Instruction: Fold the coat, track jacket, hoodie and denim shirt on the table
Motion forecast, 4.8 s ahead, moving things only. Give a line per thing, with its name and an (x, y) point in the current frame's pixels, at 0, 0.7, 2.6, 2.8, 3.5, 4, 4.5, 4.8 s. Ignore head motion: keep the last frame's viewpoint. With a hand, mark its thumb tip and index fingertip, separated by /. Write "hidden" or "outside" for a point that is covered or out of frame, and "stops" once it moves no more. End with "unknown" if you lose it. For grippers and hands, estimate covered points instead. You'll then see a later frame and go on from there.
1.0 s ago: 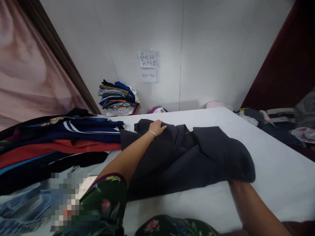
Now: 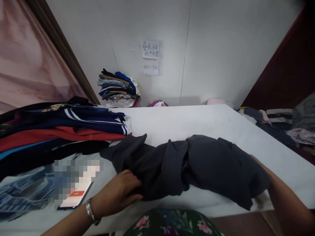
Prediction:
dark gray coat: (185, 167) (183, 169) (171, 122) (161, 142) (166, 149) (173, 155) (173, 162) (171, 160)
left hand: (139, 196)/(143, 193) (160, 160)/(158, 162) (96, 60)/(112, 79) (132, 92)/(128, 94) (129, 157)/(125, 151) (133, 161)/(135, 161) (119, 163)/(122, 167) (128, 147)/(128, 151)
right hand: (239, 151)/(235, 153) (217, 150)/(217, 148) unknown

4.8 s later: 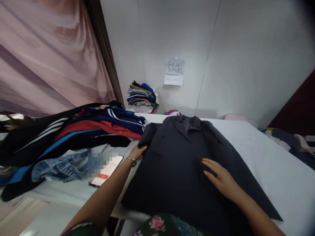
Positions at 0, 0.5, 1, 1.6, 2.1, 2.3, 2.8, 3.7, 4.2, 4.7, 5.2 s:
dark gray coat: (183, 167) (184, 162) (185, 161) (185, 164) (184, 164) (187, 162) (187, 164) (186, 158) (189, 159) (191, 164) (193, 168)
left hand: (146, 146)/(145, 150) (133, 106)/(136, 107) (164, 144)/(164, 138) (164, 148)/(163, 141) (164, 148)/(163, 141) (164, 147)/(163, 142) (187, 144)/(184, 143) (185, 125)/(182, 125) (193, 138)/(193, 133) (175, 161)/(175, 153) (150, 155)/(150, 160)
right hand: (206, 172)/(201, 163) (179, 174)/(179, 161) (167, 185)/(163, 169) (240, 172)/(245, 167) (275, 136)/(280, 134) (230, 157)/(231, 152) (235, 172)/(232, 165) (191, 137)/(189, 132) (195, 142)/(194, 138) (197, 155)/(195, 151) (191, 167)/(196, 156)

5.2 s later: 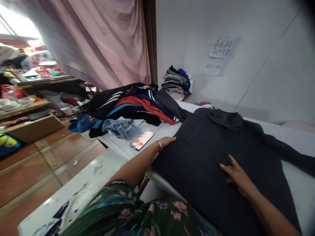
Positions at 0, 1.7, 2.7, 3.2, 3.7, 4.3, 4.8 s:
dark gray coat: (219, 164) (210, 154) (212, 151) (213, 150) stops
left hand: (176, 138)/(175, 142) (175, 124)/(174, 127) unknown
right hand: (218, 162)/(226, 154) (224, 165)/(225, 156) (210, 152)/(209, 146) stops

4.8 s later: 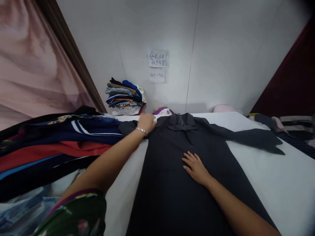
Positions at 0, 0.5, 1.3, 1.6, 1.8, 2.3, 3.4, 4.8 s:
dark gray coat: (186, 163) (184, 164) (183, 166) (183, 166) (183, 166) (187, 170) (192, 176) (187, 175)
left hand: (156, 122)/(154, 122) (166, 150)/(162, 142) (168, 152)/(164, 144) (168, 153)/(164, 144) (162, 166)/(161, 155) (153, 202)/(149, 186) outside (188, 226)/(190, 195)
right hand: (184, 166)/(181, 160) (184, 134)/(186, 128) (182, 149)/(181, 141) (188, 167)/(187, 157) (213, 200)/(208, 183) (263, 218)/(259, 200) outside (219, 198)/(217, 204)

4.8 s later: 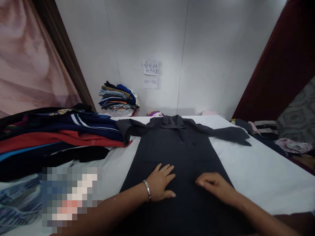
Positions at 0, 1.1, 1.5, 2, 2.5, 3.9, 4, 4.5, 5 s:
left hand: (174, 198)/(177, 176) (178, 193)/(182, 174) (179, 191)/(181, 174) (175, 188)/(179, 174) (173, 187)/(176, 174) (174, 182)/(177, 188) (176, 189)/(183, 189) outside/(187, 210) (172, 227)/(181, 211)
right hand: (198, 172)/(197, 179) (176, 121)/(178, 121) (174, 137)/(175, 133) (187, 159)/(186, 151) (222, 176)/(220, 167) (187, 234)/(178, 215) (186, 227)/(177, 217) (191, 223)/(182, 218) (210, 222)/(193, 210)

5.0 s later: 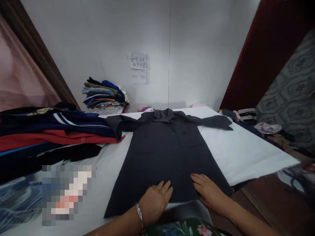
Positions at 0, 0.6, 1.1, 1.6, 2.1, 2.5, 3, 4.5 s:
left hand: (166, 203)/(174, 190) (178, 220)/(186, 197) (177, 173)/(176, 159) (176, 166)/(174, 153) (176, 167)/(174, 154) (176, 165)/(175, 152) (176, 166)/(175, 153) (159, 155)/(157, 146)
right hand: (198, 194)/(184, 187) (187, 137)/(185, 138) (179, 125)/(180, 126) (176, 121)/(177, 121) (167, 123)/(167, 121) (162, 125)/(162, 119) (166, 128)/(169, 125) (159, 129)/(160, 125)

